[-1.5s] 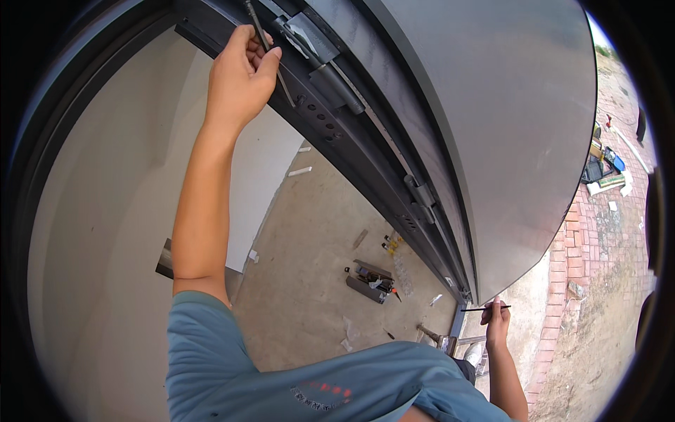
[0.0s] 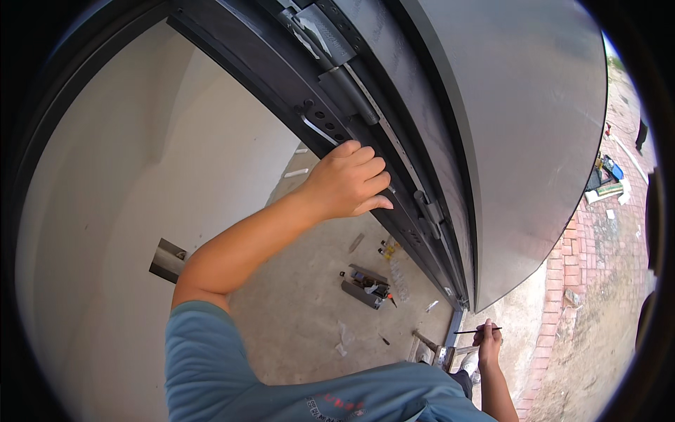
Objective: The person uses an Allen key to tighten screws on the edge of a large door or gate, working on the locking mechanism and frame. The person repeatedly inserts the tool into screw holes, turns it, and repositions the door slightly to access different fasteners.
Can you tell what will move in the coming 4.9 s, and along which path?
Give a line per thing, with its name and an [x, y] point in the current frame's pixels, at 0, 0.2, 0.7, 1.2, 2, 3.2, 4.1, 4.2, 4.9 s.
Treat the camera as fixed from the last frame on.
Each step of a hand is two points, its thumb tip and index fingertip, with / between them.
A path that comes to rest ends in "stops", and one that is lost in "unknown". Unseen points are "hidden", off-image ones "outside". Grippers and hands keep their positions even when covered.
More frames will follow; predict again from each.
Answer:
large L-shaped Allen key: [337, 145] [323, 146] [314, 146] [311, 155] [285, 154] [363, 247] [346, 248] [345, 247] [351, 269]
thin black Allen key: [478, 331] [478, 332] [473, 333] [476, 332] [485, 334] [455, 332] [380, 285] [378, 284] [328, 148]
left hand: [386, 205]/[378, 183] [352, 199]/[347, 188] [350, 196]/[349, 181] [343, 180]/[316, 157] [308, 174]/[306, 160] [366, 266]/[368, 266] [352, 251]/[366, 258] [351, 249]/[365, 256] [358, 266]/[368, 273]
right hand: [490, 319]/[479, 330] [490, 321]/[479, 332] [485, 322]/[474, 333] [487, 320]/[477, 331] [491, 323]/[482, 333] [456, 322]/[455, 335] [392, 310]/[398, 308] [391, 309]/[396, 305] [355, 180]/[359, 174]

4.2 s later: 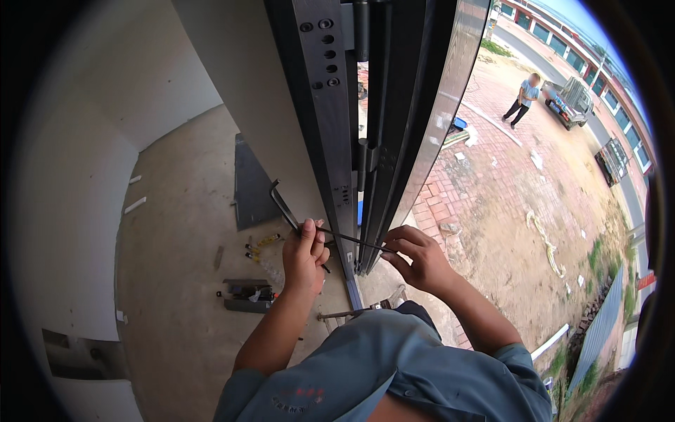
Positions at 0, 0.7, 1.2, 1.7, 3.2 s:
large L-shaped Allen key: [293, 223] [285, 257] [261, 303] [277, 304] [284, 310]
thin black Allen key: [356, 242] [383, 64] [370, 55] [353, 62] [355, 50]
left hand: [305, 220]/[319, 224] [295, 250]/[305, 253] [266, 295]/[273, 296] [287, 302]/[289, 306] [295, 314]/[294, 321]
right hand: [386, 256]/[390, 250] [428, 91]/[438, 85] [397, 72]/[381, 52] [363, 105]/[340, 82] [345, 81]/[363, 70]

